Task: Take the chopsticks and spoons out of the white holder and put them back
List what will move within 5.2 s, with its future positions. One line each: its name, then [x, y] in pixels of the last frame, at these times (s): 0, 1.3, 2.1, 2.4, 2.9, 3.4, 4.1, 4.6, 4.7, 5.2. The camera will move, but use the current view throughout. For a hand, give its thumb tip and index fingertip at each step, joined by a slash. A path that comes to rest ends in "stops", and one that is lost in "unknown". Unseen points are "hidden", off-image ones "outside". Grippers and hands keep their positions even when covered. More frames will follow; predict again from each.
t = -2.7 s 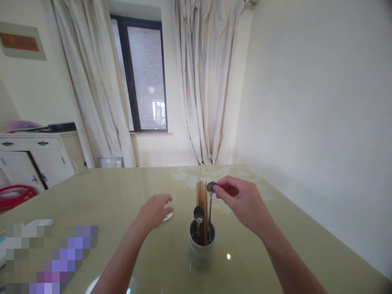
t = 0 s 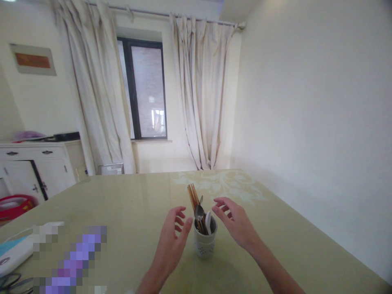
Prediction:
white utensil holder: [205, 240] [201, 237] [201, 237] [200, 237] [204, 225] [235, 206] [239, 206] stops
white ceramic spoon: [208, 223] [206, 227] [206, 227] [205, 226] [207, 215] [237, 199] [242, 197] stops
metal spoon with oval bowl: [200, 219] [197, 216] [198, 217] [197, 216] [199, 207] [230, 191] [233, 190] stops
metal spoon with round bowl: [200, 206] [204, 208] [205, 208] [205, 207] [206, 199] [237, 186] stops
bundle of wooden chopsticks: [197, 207] [202, 203] [201, 202] [201, 202] [203, 195] [233, 182] stops
left hand: [189, 214]/[186, 208] [204, 246]/[199, 223] [201, 251]/[196, 226] [201, 250]/[197, 228] [199, 244]/[195, 231] [195, 235]/[194, 237] [204, 240]/[198, 249] [201, 243]/[202, 238] [201, 240]/[200, 245] [199, 238]/[200, 243]
right hand: [214, 206]/[212, 202] [197, 244]/[203, 218] [196, 247]/[202, 219] [196, 249]/[203, 218] [201, 235]/[204, 214] [233, 211]/[235, 199] [216, 223]/[209, 222] [203, 238]/[198, 238] [201, 240]/[196, 241] [208, 231]/[203, 226]

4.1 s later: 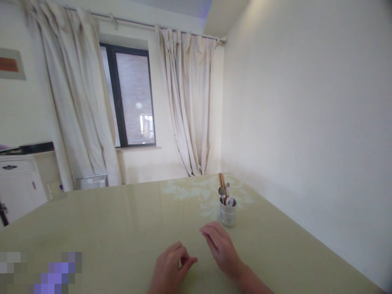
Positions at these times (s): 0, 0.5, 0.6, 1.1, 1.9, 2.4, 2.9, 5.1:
white utensil holder: [228, 213] [228, 213] [228, 213] [228, 213] [226, 213] [178, 227] [170, 233] [195, 278]
white ceramic spoon: [230, 203] [230, 203] [230, 203] [230, 203] [228, 203] [182, 216] [174, 220] [200, 263]
metal spoon with oval bowl: [222, 196] [222, 196] [222, 196] [222, 196] [221, 197] [173, 209] [165, 213] [188, 250]
metal spoon with round bowl: [227, 191] [227, 191] [227, 191] [227, 191] [227, 191] [181, 201] [175, 204] [198, 238]
bundle of wooden chopsticks: [224, 188] [224, 188] [224, 188] [224, 188] [223, 188] [177, 199] [170, 202] [191, 237]
left hand: [194, 254]/[188, 265] [192, 258]/[192, 252] [191, 255]/[190, 260] [189, 253]/[190, 258] [184, 246]/[185, 258] [180, 247]/[165, 218] [174, 240]/[167, 224] outside/[198, 245]
right hand: [205, 234]/[198, 233] [192, 252]/[187, 254] [190, 256]/[185, 257] [197, 244]/[192, 239] [222, 213]/[229, 203] [175, 232]/[182, 216] [192, 245]/[192, 227] [205, 207]/[198, 209]

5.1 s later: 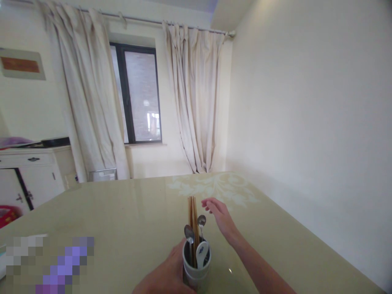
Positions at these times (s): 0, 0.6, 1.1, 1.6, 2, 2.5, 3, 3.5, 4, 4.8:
white utensil holder: [197, 268] [196, 251] stops
white ceramic spoon: [202, 255] [200, 244] stops
metal spoon with oval bowl: [190, 242] [189, 225] stops
wooden chopstick: hidden hidden hidden [187, 217] [189, 220] [176, 196] [159, 243] stops
wooden chopstick: hidden hidden hidden hidden hidden [194, 220] [203, 197] [191, 191] [175, 211] hidden
bundle of wooden chopsticks: [194, 230] [193, 230] [196, 231] [196, 233] [196, 232] [196, 228] [196, 228] [196, 228] [195, 225] [203, 191]
left hand: outside/[201, 238] [183, 213]/[185, 209] [197, 213]/[194, 214] [193, 212]/[192, 215] [194, 215]/[193, 217] [170, 182]/[170, 182] [170, 213]/[167, 218] [190, 194]/[193, 198] [187, 195]/[185, 208] [199, 201]/[206, 196]
right hand: [208, 203]/[201, 205] [188, 204]/[189, 203] [189, 206]/[192, 206] [192, 205]/[191, 204] [191, 205]/[190, 205] [191, 202]/[192, 203] [223, 168]/[223, 167] [200, 177]/[200, 178] [186, 209]/[191, 211] [210, 178]/[211, 185]

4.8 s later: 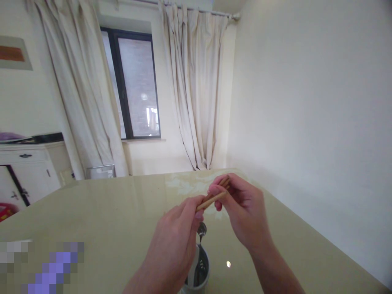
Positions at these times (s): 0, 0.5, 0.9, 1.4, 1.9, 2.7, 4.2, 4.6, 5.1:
metal spoon with oval bowl: [188, 255] [188, 255] [188, 255] [188, 255] [188, 255] [188, 255] [188, 216] [181, 198] [147, 219]
bundle of wooden chopsticks: [205, 203] [197, 207] [188, 206] [187, 205] [182, 221] [140, 245] [151, 253] stops
left hand: [199, 209]/[208, 201] [202, 209]/[200, 223] [197, 206]/[198, 218] [196, 210]/[196, 220] [200, 214]/[203, 224] [162, 213]/[157, 215] [158, 217]/[156, 216] [181, 197]/[180, 209] [147, 219]/[145, 222]
right hand: [213, 183]/[214, 190] [218, 190]/[202, 170] [203, 189]/[198, 186] [201, 189]/[198, 197] [202, 188]/[195, 182] [188, 231]/[188, 214] [200, 193]/[201, 197] [190, 197]/[190, 193] [196, 234]/[200, 230]

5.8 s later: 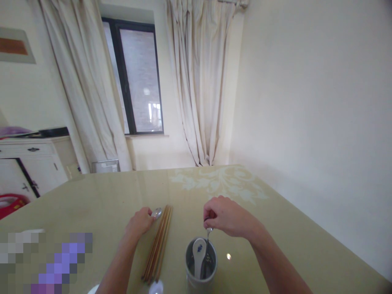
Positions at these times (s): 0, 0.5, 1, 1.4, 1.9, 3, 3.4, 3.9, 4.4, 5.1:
white ceramic spoon: [199, 254] [199, 254] [199, 254] [199, 254] [199, 254] [201, 257] [202, 216] [151, 210] [152, 215] [145, 227]
metal spoon with oval bowl: [153, 216] [153, 217] [154, 216] [129, 235] stops
metal spoon with round bowl: [208, 238] [208, 233] [213, 225] [210, 219] [173, 198] [148, 235] [147, 236] [145, 239] stops
left hand: [152, 216]/[150, 217] [151, 218]/[151, 216] [150, 217]/[150, 215] [157, 207]/[157, 205] [182, 196]/[182, 202] [154, 213]/[153, 212] [190, 193]/[194, 197] [153, 206]/[154, 208] [152, 212]/[151, 213] [173, 201]/[181, 194]
right hand: [207, 225]/[206, 227] [206, 220]/[207, 223] [212, 196]/[214, 202] [214, 187]/[216, 195] [199, 201]/[197, 191] [203, 238]/[195, 239] [213, 205]/[209, 206] [201, 198]/[198, 191] [198, 202]/[195, 196] [223, 220]/[215, 233]

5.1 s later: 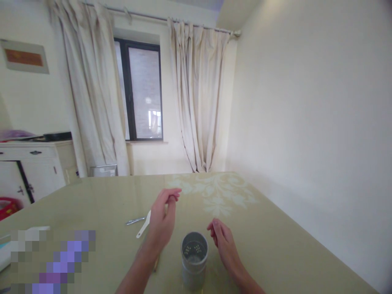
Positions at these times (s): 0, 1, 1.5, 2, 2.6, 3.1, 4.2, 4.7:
white utensil holder: [194, 260] [196, 244] [195, 241] [196, 241] [195, 242] [193, 242] [192, 245] [191, 250]
white ceramic spoon: [145, 225] [145, 225] [150, 218] [150, 219] [156, 220] [172, 233] [157, 224] [152, 225]
metal spoon with oval bowl: [138, 220] [138, 220] [138, 220] [137, 220] [161, 215] [171, 220] [164, 234] [170, 223]
metal spoon with round bowl: [154, 216] [154, 216] [154, 216] [154, 216] [161, 218] [172, 219] [161, 242] [170, 225]
bundle of wooden chopsticks: [157, 260] [157, 260] [157, 260] [157, 260] [163, 228] [178, 225] [168, 247] [175, 232]
left hand: [172, 200]/[179, 195] [162, 229]/[163, 231] [163, 232]/[164, 219] [154, 223]/[146, 214] [164, 231]/[155, 216] [172, 237]/[170, 224] [150, 228]/[156, 222] [173, 241]/[176, 239]
right hand: [215, 220]/[208, 233] [195, 254]/[199, 221] [196, 251]/[198, 222] [196, 252]/[198, 223] [195, 254]/[197, 224] [192, 261]/[194, 227] [193, 267]/[194, 232] [191, 278]/[192, 238]

